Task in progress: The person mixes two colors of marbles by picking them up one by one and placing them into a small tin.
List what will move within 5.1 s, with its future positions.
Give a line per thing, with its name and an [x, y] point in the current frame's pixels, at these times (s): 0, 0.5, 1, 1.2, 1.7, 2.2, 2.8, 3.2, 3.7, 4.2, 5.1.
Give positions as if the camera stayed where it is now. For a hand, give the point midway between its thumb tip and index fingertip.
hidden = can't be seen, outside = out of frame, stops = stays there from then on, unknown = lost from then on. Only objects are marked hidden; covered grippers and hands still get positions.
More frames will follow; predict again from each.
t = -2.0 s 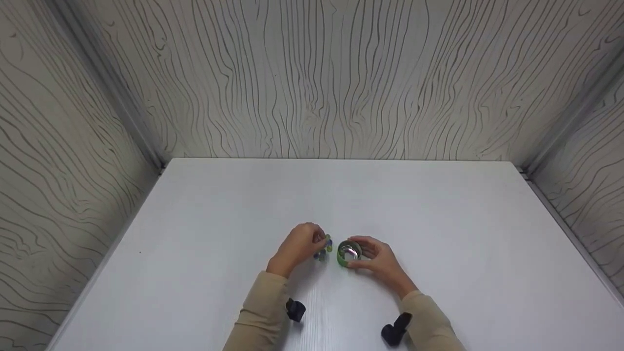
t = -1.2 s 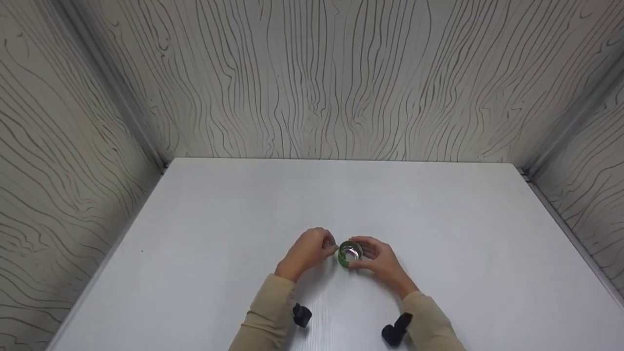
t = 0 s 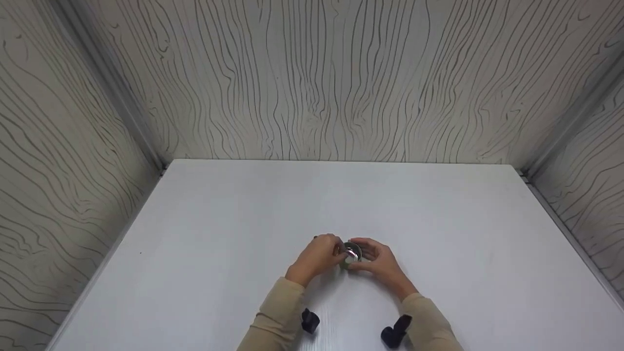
left hand: [352, 262] [352, 265] [350, 263] [348, 260] [340, 256] [334, 255] [327, 253] [323, 252] [320, 251] stops

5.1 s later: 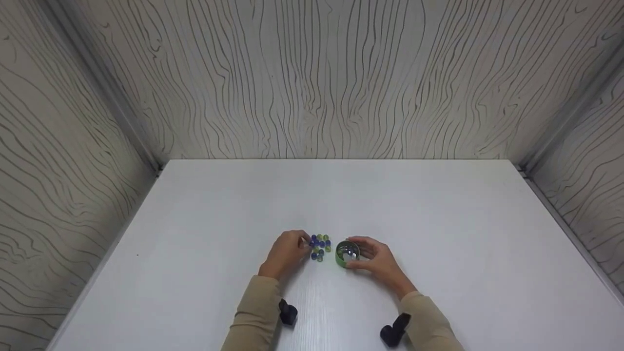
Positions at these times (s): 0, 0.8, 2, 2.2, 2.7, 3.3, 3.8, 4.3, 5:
blue glass marble: [311, 245] [312, 244] [320, 242] [322, 243] [329, 243] [334, 244] [338, 247] [340, 249] [342, 251]
left hand: [317, 253] [315, 252] [327, 251] [329, 251] [336, 252] [340, 253] [342, 256] [346, 257] [347, 259]

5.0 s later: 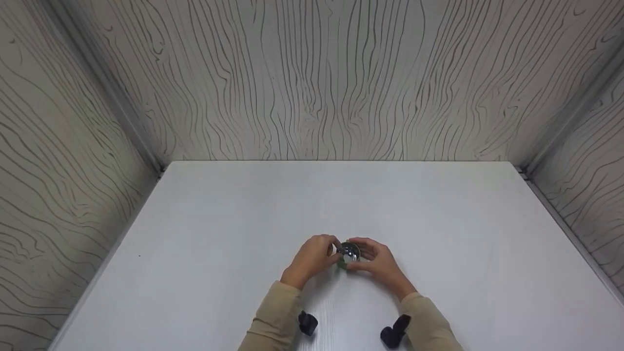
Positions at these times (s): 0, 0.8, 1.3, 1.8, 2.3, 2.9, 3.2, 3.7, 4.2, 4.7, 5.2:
left hand: [348, 260] [345, 258] [336, 255] [326, 254] [323, 257] [320, 260] [320, 263] stops

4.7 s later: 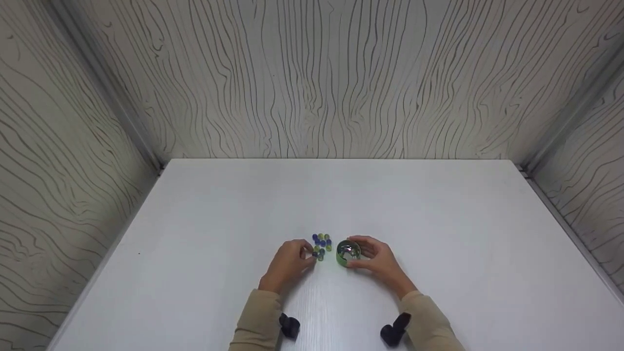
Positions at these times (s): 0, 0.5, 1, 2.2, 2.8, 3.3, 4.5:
blue glass marble: [315, 254] [315, 255] [316, 254] [317, 252] [320, 251] [323, 249] [337, 250]
left hand: [321, 264] [321, 265] [320, 265] [322, 262] [326, 261] [330, 260] [342, 260]

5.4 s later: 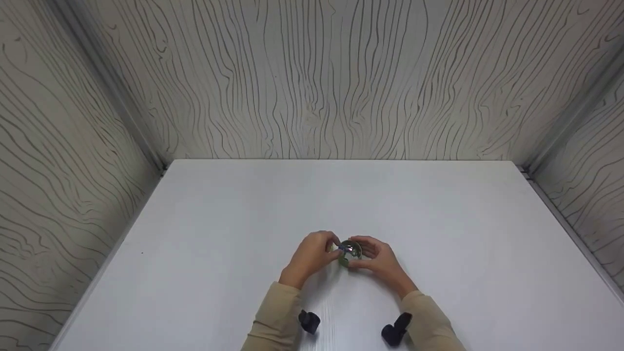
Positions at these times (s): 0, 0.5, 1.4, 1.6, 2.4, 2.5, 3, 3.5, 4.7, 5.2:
left hand: [348, 257] [349, 256] [352, 257] [353, 257] [353, 258] [353, 258] [354, 258] [350, 257] [334, 255] [330, 259]

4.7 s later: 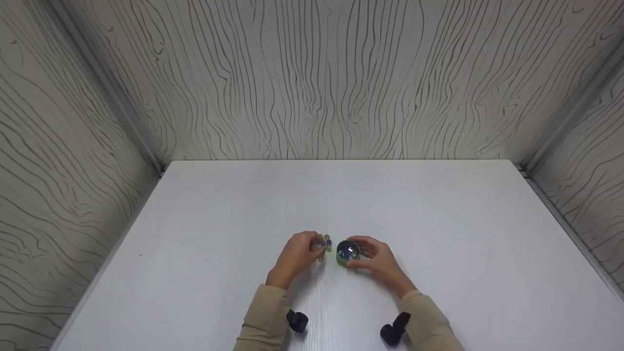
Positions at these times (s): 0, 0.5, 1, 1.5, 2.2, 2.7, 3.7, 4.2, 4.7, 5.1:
green glass marble: [321, 259] [321, 259] [321, 259] [321, 259] [321, 258] [321, 258] [322, 252] [325, 251] [328, 250] [331, 249]
left hand: [332, 256] [329, 259] [324, 263] [326, 266] [328, 266] [327, 268] [327, 263] [332, 263] [336, 261] [339, 259]

